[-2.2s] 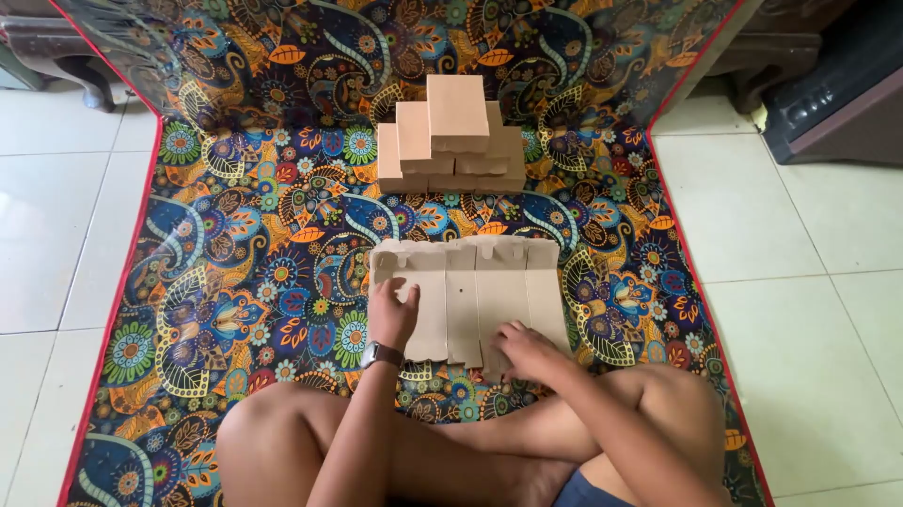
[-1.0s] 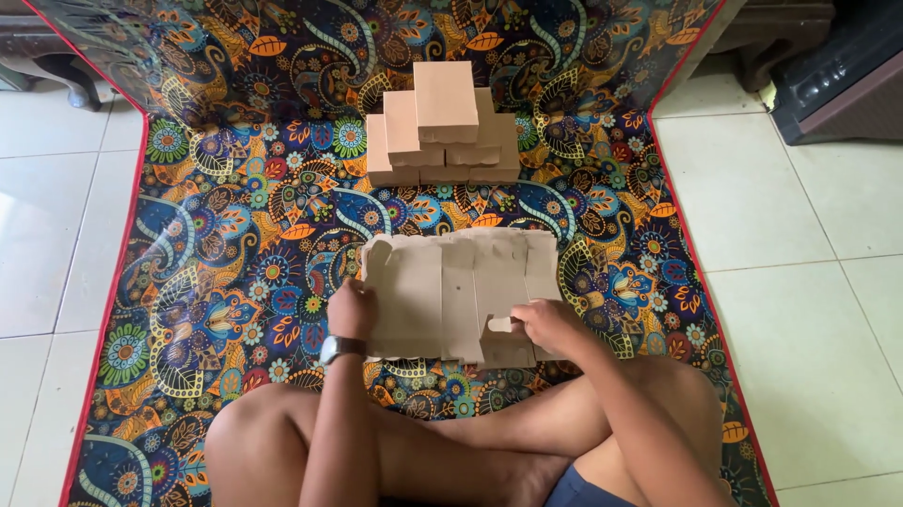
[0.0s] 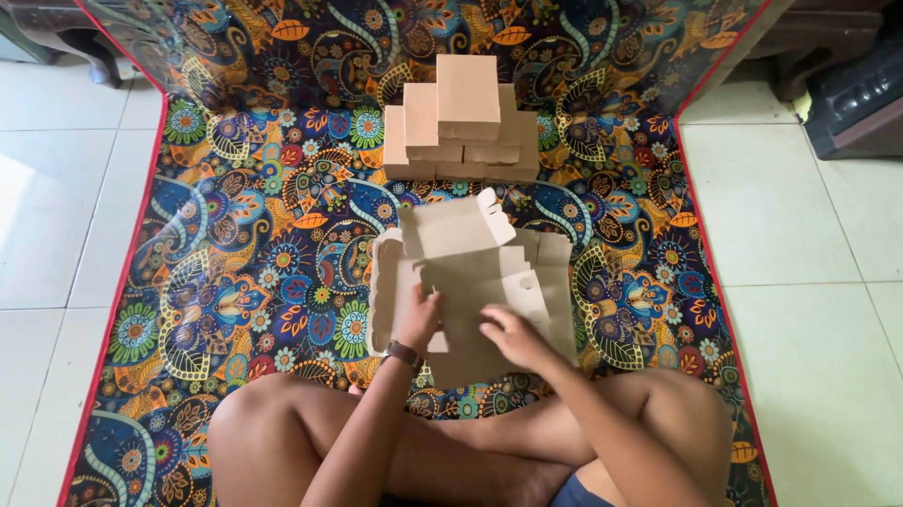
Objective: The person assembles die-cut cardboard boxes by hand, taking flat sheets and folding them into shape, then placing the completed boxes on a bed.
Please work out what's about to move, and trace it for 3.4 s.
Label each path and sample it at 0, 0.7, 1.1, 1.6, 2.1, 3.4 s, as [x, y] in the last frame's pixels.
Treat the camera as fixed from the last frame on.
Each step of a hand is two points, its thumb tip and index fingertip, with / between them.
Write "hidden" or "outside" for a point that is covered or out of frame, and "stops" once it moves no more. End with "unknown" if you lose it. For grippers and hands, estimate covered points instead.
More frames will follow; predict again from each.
left hand: [442, 293]/[436, 286] [449, 297]/[403, 267] [431, 304]/[416, 289] [427, 293]/[421, 272] [423, 281]/[408, 260] [411, 280]/[416, 257]
right hand: [482, 325]/[481, 312] [525, 320]/[527, 303] [516, 313]/[527, 296] [517, 307]/[525, 296] [518, 310]/[524, 301] [517, 309]/[522, 311]

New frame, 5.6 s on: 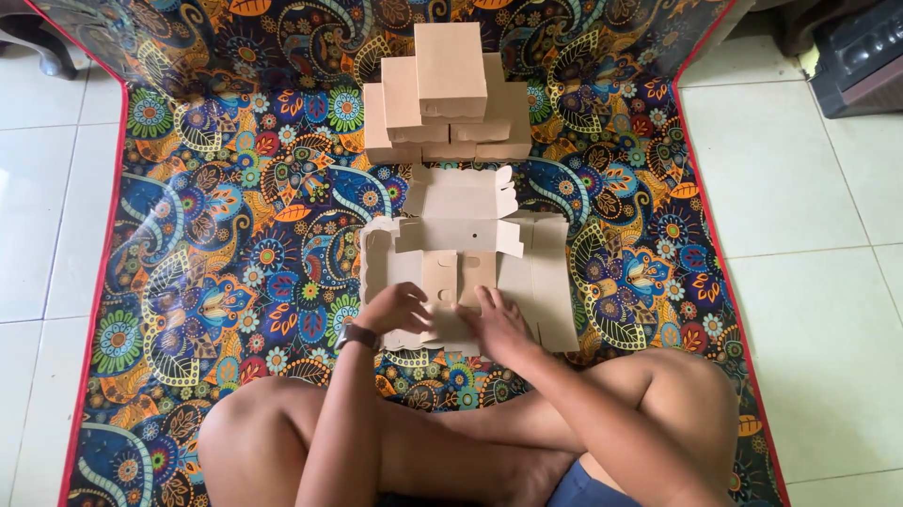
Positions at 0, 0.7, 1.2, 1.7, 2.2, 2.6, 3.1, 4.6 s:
left hand: [417, 306]/[425, 300] [445, 323]/[467, 306] [457, 326]/[474, 314] [457, 323]/[476, 312] [456, 323]/[475, 311] [448, 319]/[473, 305] [436, 284]/[440, 273] [435, 334]/[434, 333]
right hand: [472, 322]/[459, 310] [479, 324]/[473, 295] [506, 303]/[499, 284] [505, 302]/[494, 296] [503, 361]/[494, 353] [493, 327]/[478, 317] [438, 339]/[445, 307] [453, 335]/[455, 317]

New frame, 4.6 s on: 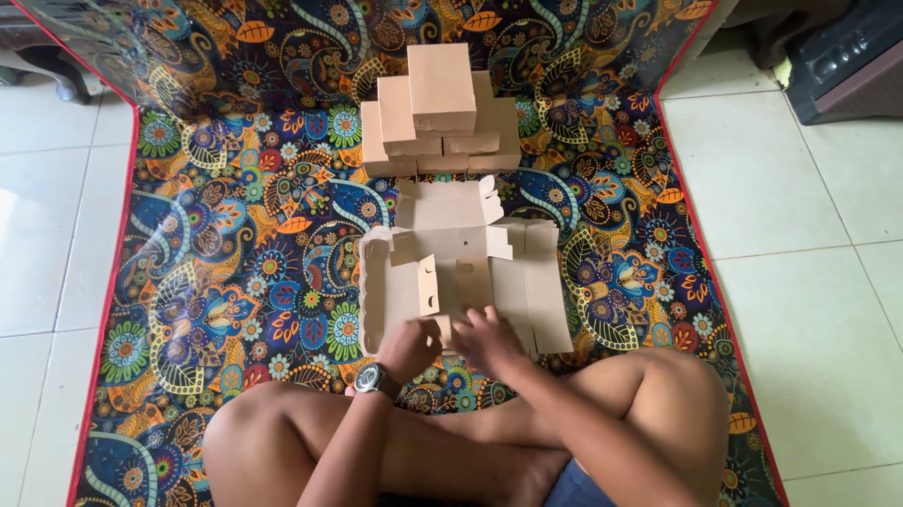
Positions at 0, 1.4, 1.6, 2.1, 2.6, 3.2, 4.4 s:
die-cut brown cardboard box sheet: [451, 262] [455, 312] [460, 308] [461, 315] stops
left hand: [437, 342]/[436, 341] [411, 311]/[395, 306] [419, 289]/[402, 290] [407, 302]/[418, 272] [417, 304]/[405, 290] [437, 316]/[440, 313] [436, 312]/[428, 298]
right hand: [454, 342]/[456, 325] [503, 308]/[518, 292] [496, 284]/[504, 283] [500, 310]/[504, 277] [499, 300]/[512, 284] [501, 317]/[480, 304] [486, 306]/[492, 292]

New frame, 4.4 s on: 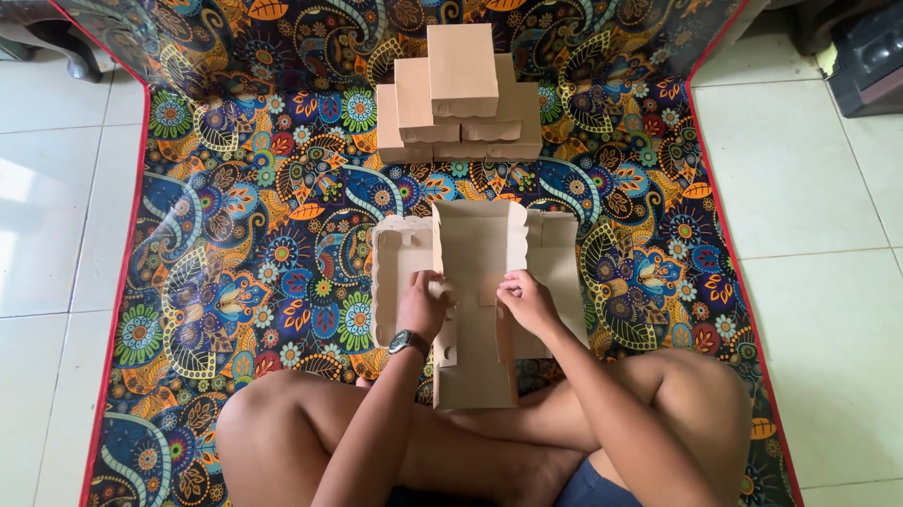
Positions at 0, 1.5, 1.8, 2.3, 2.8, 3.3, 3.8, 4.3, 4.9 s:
die-cut brown cardboard box sheet: [473, 303] [468, 302] [470, 299] [465, 293] [467, 295] [469, 292] [480, 278] [482, 277] [475, 273]
left hand: [447, 298]/[439, 284] [443, 299]/[441, 261] [451, 253]/[445, 253] [430, 252]/[431, 223] [431, 251]/[436, 221] [442, 253]/[429, 208] [473, 307]/[478, 301] [461, 349]/[465, 340] [462, 368]/[447, 338]
right hand: [498, 294]/[505, 280] [509, 292]/[488, 264] [492, 254]/[488, 241] [494, 249]/[482, 216] [488, 246]/[478, 215] [489, 244]/[486, 209] [524, 274]/[517, 264] [520, 373]/[519, 344] [518, 354]/[516, 341]

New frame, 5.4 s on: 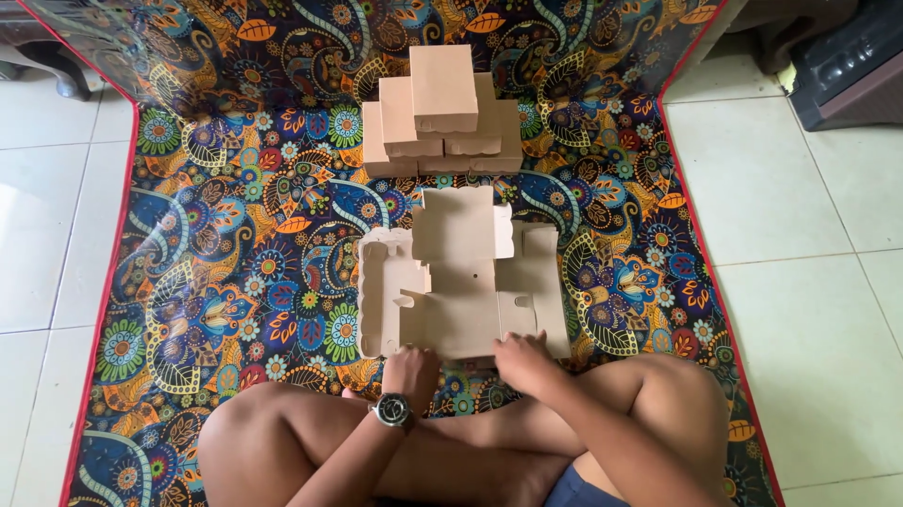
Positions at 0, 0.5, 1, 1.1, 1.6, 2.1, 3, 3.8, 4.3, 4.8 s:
die-cut brown cardboard box sheet: [461, 284] [462, 286] [460, 282] [459, 280] [457, 284] [455, 285] [456, 282] [465, 309] [467, 309] [477, 303]
left hand: [430, 363]/[422, 366] [419, 344]/[426, 329] [432, 335]/[443, 306] [435, 339]/[437, 297] [449, 357]/[438, 299] [452, 353]/[449, 307] [453, 349]/[446, 307] [443, 349]/[450, 309] [436, 351]/[448, 315] [451, 356]/[445, 341]
right hand: [506, 359]/[505, 355] [487, 339]/[496, 312] [484, 338]/[479, 297] [481, 336]/[488, 289] [482, 344]/[476, 304] [485, 339]/[472, 311] [488, 341]/[476, 308] [487, 317]/[487, 316] [482, 360]/[478, 308] [502, 357]/[495, 348]

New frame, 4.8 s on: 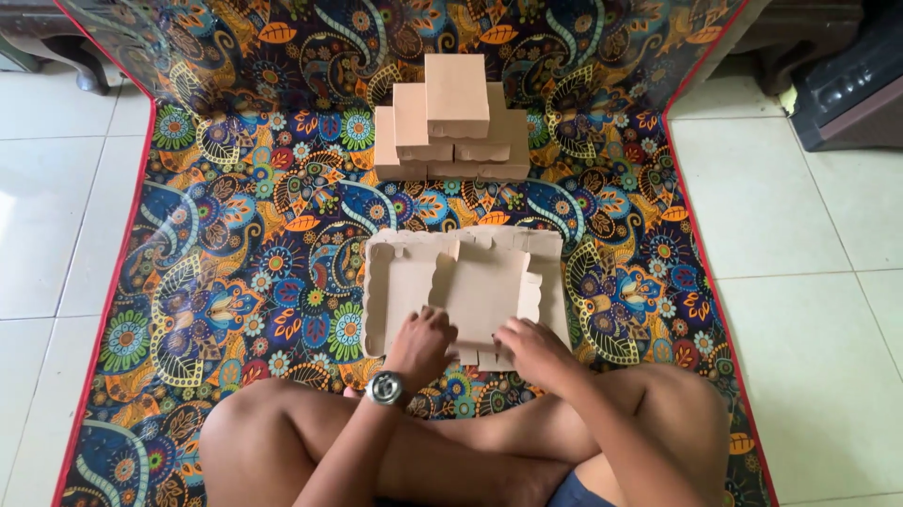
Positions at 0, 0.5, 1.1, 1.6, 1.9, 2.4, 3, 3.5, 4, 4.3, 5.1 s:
die-cut brown cardboard box sheet: [483, 301] [481, 328] [464, 343] [462, 344] [459, 342] [468, 338] [471, 311] stops
left hand: [455, 353]/[450, 338] [448, 319]/[421, 281] [424, 284]/[426, 273] [412, 293]/[422, 283] [406, 304]/[421, 291] [430, 292]/[434, 270] [431, 306]/[440, 296] [447, 319]/[455, 304] [446, 319]/[451, 304] [447, 319]/[456, 304] [420, 282]/[411, 284]
right hand: [506, 356]/[500, 347] [523, 293]/[544, 269] [499, 310]/[511, 275] [518, 297]/[503, 290] [520, 306]/[497, 293] [520, 290]/[518, 285] [518, 296]/[506, 297] [490, 323]/[492, 308] [427, 288]/[435, 276] [459, 280]/[475, 272] [480, 326]/[482, 315]

